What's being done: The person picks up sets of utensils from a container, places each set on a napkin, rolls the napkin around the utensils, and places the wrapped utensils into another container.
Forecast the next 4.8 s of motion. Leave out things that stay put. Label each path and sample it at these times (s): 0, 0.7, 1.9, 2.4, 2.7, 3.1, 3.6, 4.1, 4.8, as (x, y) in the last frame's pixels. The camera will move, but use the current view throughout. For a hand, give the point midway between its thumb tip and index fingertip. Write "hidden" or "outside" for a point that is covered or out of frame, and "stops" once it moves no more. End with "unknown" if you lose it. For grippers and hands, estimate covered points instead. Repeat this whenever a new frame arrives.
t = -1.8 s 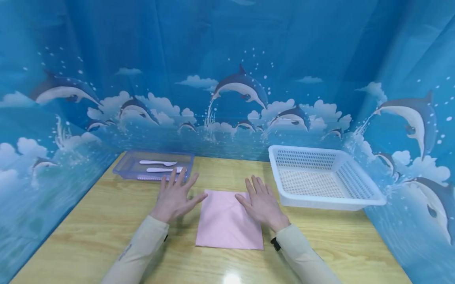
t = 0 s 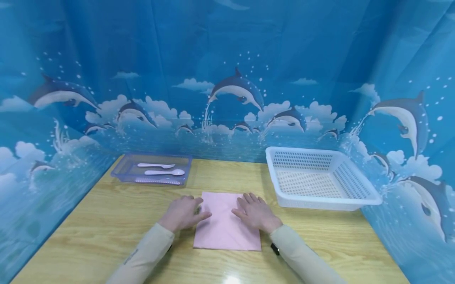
left hand: (206, 209) (202, 232) (201, 216) (202, 215) (202, 217) (202, 216) (201, 215) (188, 198) (162, 184)
right hand: (235, 204) (236, 208) (243, 219) (245, 223) (242, 218) (242, 217) (239, 212) (228, 205) (201, 197)

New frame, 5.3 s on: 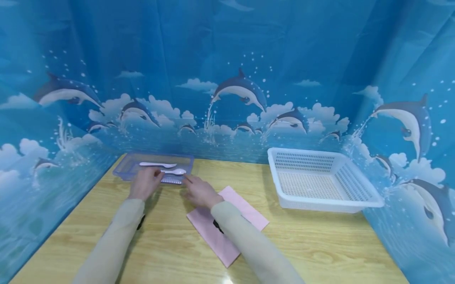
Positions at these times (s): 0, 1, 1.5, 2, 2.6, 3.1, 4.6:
white plastic knife: (164, 181) (164, 181) (167, 180) hidden hidden (155, 174) (172, 163)
left hand: (161, 176) (164, 174) (166, 175) (167, 174) (167, 175) (166, 172) (173, 165)

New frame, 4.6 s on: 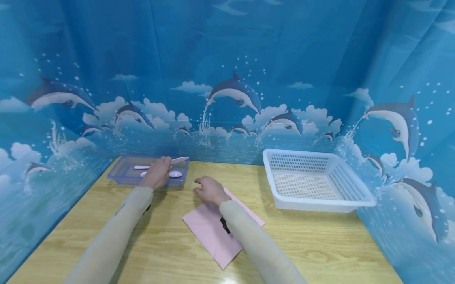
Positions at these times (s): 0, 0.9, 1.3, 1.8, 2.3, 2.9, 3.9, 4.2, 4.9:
white plastic knife: (166, 166) (179, 165) (188, 166) (196, 171) (208, 186) (220, 199) (221, 203) stops
left hand: (168, 168) (183, 166) (192, 168) (202, 170) (210, 180) (220, 192) (219, 194) (220, 195) (225, 201)
right hand: (194, 185) (209, 199) (220, 208) (232, 217) (236, 221) stops

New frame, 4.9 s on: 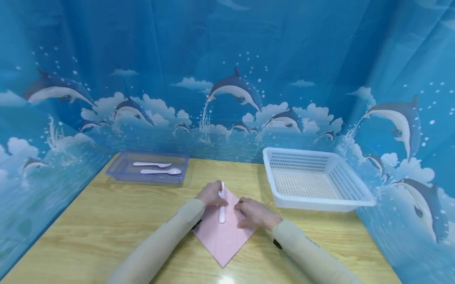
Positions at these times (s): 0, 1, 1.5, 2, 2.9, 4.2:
left hand: (224, 199) (217, 195) (203, 190) (184, 178) (161, 169) (164, 171)
right hand: (235, 218) (236, 216) (223, 204) (200, 195) (181, 187) (177, 190)

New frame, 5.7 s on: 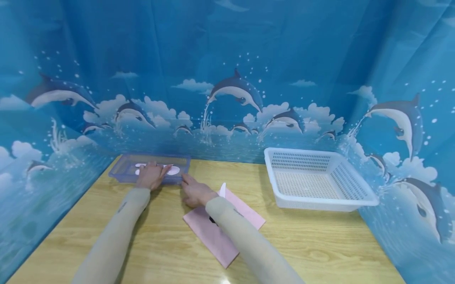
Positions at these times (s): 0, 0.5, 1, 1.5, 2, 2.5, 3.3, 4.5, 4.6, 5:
white plastic spoon: (158, 171) (162, 165) (167, 163) (179, 164) (193, 165) (205, 182) (216, 202) stops
left hand: (165, 168) (168, 163) (171, 163) (183, 165) (197, 166) (207, 180) (216, 199) (217, 200) stops
right hand: (181, 191) (185, 189) (197, 194) (215, 200) (233, 209) (238, 214) (239, 215) unknown

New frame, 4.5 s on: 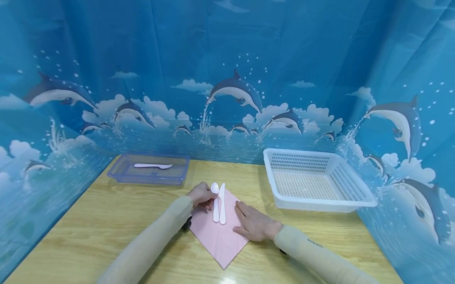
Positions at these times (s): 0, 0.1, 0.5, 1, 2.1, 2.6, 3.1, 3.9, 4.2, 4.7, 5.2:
left hand: (216, 200) (216, 201) (216, 203) (216, 202) (216, 204) (215, 203) (205, 196) (174, 175) (166, 178) (165, 172) (160, 168)

